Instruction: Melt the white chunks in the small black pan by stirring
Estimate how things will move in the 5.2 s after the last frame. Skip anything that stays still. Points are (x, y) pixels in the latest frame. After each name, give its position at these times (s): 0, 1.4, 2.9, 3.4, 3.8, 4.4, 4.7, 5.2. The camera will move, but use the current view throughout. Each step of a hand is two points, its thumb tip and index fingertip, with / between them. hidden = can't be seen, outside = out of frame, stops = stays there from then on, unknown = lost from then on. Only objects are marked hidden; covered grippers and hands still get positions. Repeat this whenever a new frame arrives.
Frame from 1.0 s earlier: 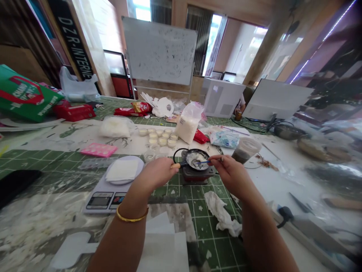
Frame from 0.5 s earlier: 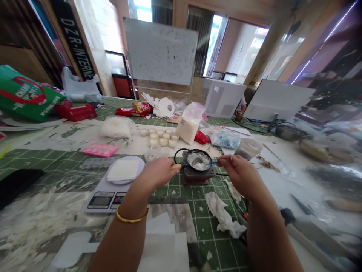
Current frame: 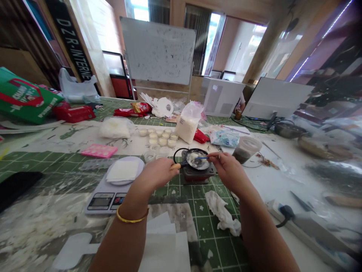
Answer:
blue stirring spoon: (205, 158) (214, 160) (210, 158) (203, 161) (199, 161) (200, 163) (204, 164) (211, 157)
right hand: (215, 160)/(210, 160) (219, 158)/(214, 159) (219, 157)/(214, 157) (213, 159)/(207, 159) (213, 161)/(208, 161) (213, 159)/(208, 160) (214, 159)/(209, 160) (221, 156)/(217, 156)

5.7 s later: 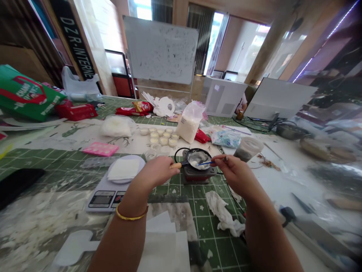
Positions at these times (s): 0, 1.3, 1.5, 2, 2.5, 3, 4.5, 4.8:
blue stirring spoon: (208, 162) (213, 156) (212, 156) (207, 154) (214, 156) (216, 157) (216, 150) (219, 157)
right hand: (219, 159)/(214, 159) (220, 154)/(216, 154) (220, 154)/(216, 153) (217, 154)/(212, 152) (223, 155)/(218, 155) (227, 156)/(223, 157) (226, 136)/(224, 144) (226, 146)/(224, 153)

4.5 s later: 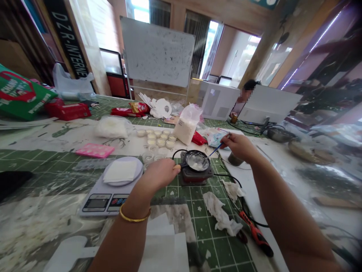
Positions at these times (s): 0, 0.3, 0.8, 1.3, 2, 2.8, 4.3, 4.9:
blue stirring spoon: (214, 152) (217, 159) (215, 157) (216, 162) (214, 160) (207, 160) (206, 160) (211, 161)
left hand: (181, 167)/(173, 177) (181, 167)/(172, 177) (181, 167)/(172, 177) (181, 168)/(172, 177) (181, 167)/(173, 177) (181, 167)/(172, 178) (178, 174)/(169, 176) (178, 175)/(168, 177)
right hand: (223, 139)/(221, 146) (223, 148)/(221, 155) (224, 154)/(221, 158) (220, 157)/(217, 160) (221, 154)/(218, 158) (216, 156)/(212, 159) stops

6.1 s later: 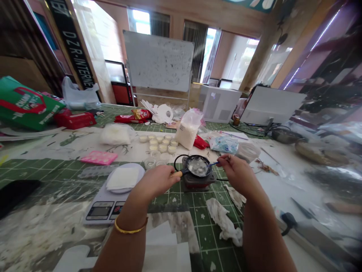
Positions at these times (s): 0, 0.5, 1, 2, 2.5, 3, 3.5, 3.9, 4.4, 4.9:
blue stirring spoon: (213, 164) (202, 161) (207, 165) (206, 164) (206, 163) (204, 163) (206, 158) (202, 161) (209, 162) (212, 165)
right hand: (217, 160)/(214, 163) (212, 162)/(208, 163) (215, 160)/(211, 162) (215, 159)/(212, 162) (214, 159)/(211, 161) (214, 158)/(211, 160) (214, 156)/(210, 156) (212, 157)/(208, 157) (218, 156)/(215, 158) (220, 160)/(217, 163)

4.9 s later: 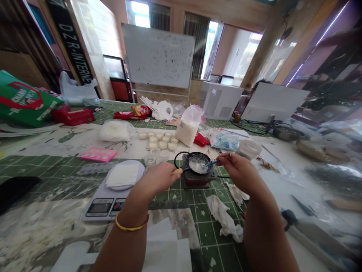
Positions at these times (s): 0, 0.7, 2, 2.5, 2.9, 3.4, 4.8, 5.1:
crumpled white tissue: (225, 219) (225, 219) (225, 219) (225, 219) (225, 219) (225, 219) (183, 179) (193, 185)
left hand: (181, 172)/(171, 181) (182, 176)/(173, 180) (177, 177)/(168, 182) (179, 177)/(170, 182) (180, 178)/(171, 181) (178, 178)/(170, 179) (183, 176)/(175, 169) (191, 183)/(189, 173)
right hand: (221, 157)/(218, 160) (216, 158)/(212, 160) (213, 161)/(209, 163) (216, 159)/(212, 161) (214, 161)/(210, 164) (218, 159)/(214, 161) (217, 159)/(211, 160) (217, 159)/(211, 160)

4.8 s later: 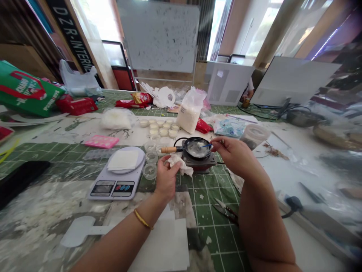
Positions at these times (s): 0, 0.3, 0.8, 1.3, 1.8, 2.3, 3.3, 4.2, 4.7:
blue stirring spoon: (208, 146) (208, 146) (207, 145) (207, 145) (202, 148) (210, 148) (199, 149) (198, 148) (211, 146)
crumpled white tissue: (180, 164) (190, 169) (190, 167) (201, 198) (206, 204) stops
left hand: (180, 161)/(173, 154) (188, 167)/(187, 158) (189, 166)/(189, 158) (199, 191)/(202, 191) (183, 174)/(184, 163) (171, 152)/(166, 156) (173, 152)/(168, 158) (168, 141)/(163, 146) (175, 154)/(166, 159)

